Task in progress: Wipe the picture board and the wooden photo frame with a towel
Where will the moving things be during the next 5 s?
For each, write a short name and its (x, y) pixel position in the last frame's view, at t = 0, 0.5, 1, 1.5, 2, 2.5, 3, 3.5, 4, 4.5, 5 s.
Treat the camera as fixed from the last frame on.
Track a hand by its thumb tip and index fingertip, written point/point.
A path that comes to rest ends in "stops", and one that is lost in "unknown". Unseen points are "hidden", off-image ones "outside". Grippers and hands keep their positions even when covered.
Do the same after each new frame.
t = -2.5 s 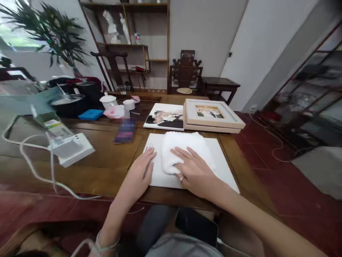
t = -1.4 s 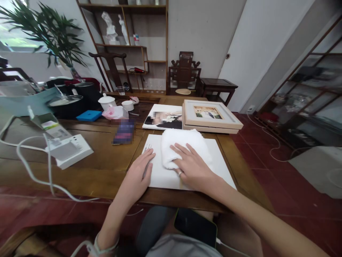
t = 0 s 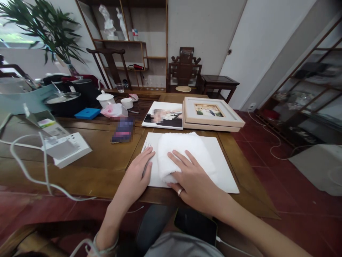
folded white towel: (184, 156) (184, 166) (183, 148) (183, 163) (183, 155) (184, 152) (184, 161) (184, 152) (184, 155) (183, 163) (185, 146)
right hand: (171, 183)/(171, 180) (166, 200)/(166, 189) (168, 172)/(168, 164) (157, 202)/(165, 186) (160, 190)/(169, 180) (164, 182)/(170, 172) (158, 201)/(167, 183) (164, 180)/(170, 173) (161, 186)/(169, 178) (159, 199)/(164, 185) (166, 168)/(170, 162)

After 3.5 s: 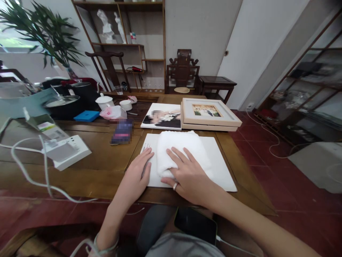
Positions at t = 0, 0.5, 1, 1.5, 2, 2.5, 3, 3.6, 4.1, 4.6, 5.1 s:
folded white towel: (182, 152) (182, 155) (181, 163) (183, 146) (179, 160) (181, 156) (180, 155) (182, 157) (180, 169) (183, 152) (180, 168)
right hand: (163, 180)/(169, 174) (161, 186)/(168, 178) (158, 199)/(163, 185) (165, 169)/(169, 162) (161, 190)/(166, 186) (163, 180)/(166, 180) (166, 176)/(168, 177) (161, 186)/(166, 180) (164, 206)/(167, 194) (167, 175)/(169, 171) (162, 201)/(165, 193)

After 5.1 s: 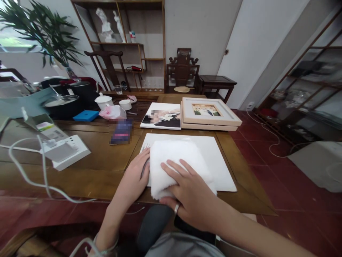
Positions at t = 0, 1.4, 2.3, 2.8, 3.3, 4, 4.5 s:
folded white towel: (180, 168) (180, 166) (179, 169) (179, 159) (179, 166) (184, 152) (184, 147)
right hand: (161, 202)/(164, 194) (160, 200)/(164, 193) (158, 206)/(161, 193) (161, 192)/(163, 181) (160, 202)/(162, 187) (167, 175)/(167, 171) (175, 168)/(171, 163)

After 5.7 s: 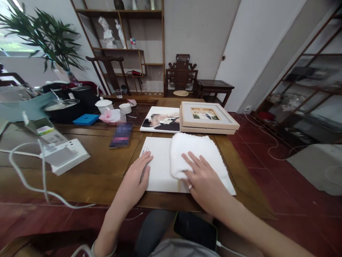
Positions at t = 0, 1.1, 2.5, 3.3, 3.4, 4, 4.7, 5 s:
folded white towel: (198, 158) (217, 177) (209, 143) (192, 145) (193, 142) (183, 174) (193, 145) (181, 168)
right hand: (185, 179)/(182, 176) (205, 207)/(195, 195) (197, 154)/(191, 151) (183, 158)/(176, 155) (183, 154)/(177, 152) (182, 203)/(173, 200) (182, 156)/(177, 152) (174, 197)/(168, 195)

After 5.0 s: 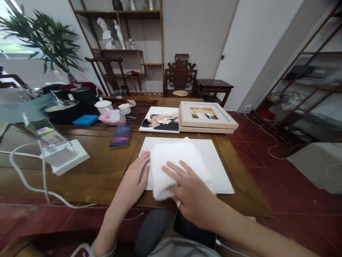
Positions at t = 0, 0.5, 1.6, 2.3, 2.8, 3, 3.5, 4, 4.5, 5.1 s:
folded white towel: (180, 168) (185, 147) (180, 141) (179, 174) (172, 156) (171, 178) (179, 147) (176, 141) (208, 154) (217, 147)
left hand: (149, 166)/(153, 157) (149, 166)/(153, 157) (149, 166)/(153, 158) (149, 166)/(152, 156) (146, 163)/(146, 148) (144, 163)/(144, 148) (149, 165)/(152, 156) stops
right hand: (173, 196)/(167, 194) (178, 164)/(171, 162) (168, 155)/(164, 151) (167, 207)/(162, 199) (164, 178)/(159, 174) (166, 214)/(160, 209) (170, 161)/(163, 159) (169, 151)/(162, 152) (202, 172)/(193, 170) (211, 161)/(202, 158)

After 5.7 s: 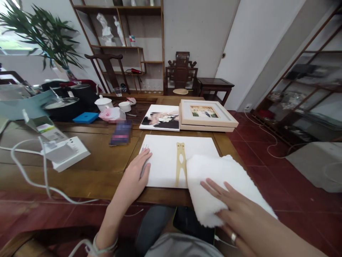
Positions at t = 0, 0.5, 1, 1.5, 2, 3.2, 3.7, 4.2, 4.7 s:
folded white towel: (226, 190) (211, 139) (218, 178) (206, 142) (195, 172) (187, 149) (185, 163) (183, 144) (177, 176)
right hand: (227, 223)/(214, 226) (204, 153)/(197, 151) (221, 209)/(204, 207) (191, 149)/(185, 148) (185, 200)/(173, 194) (180, 167)/(171, 163) (172, 186)/(168, 182) (175, 160)/(169, 156) (163, 211)/(160, 200)

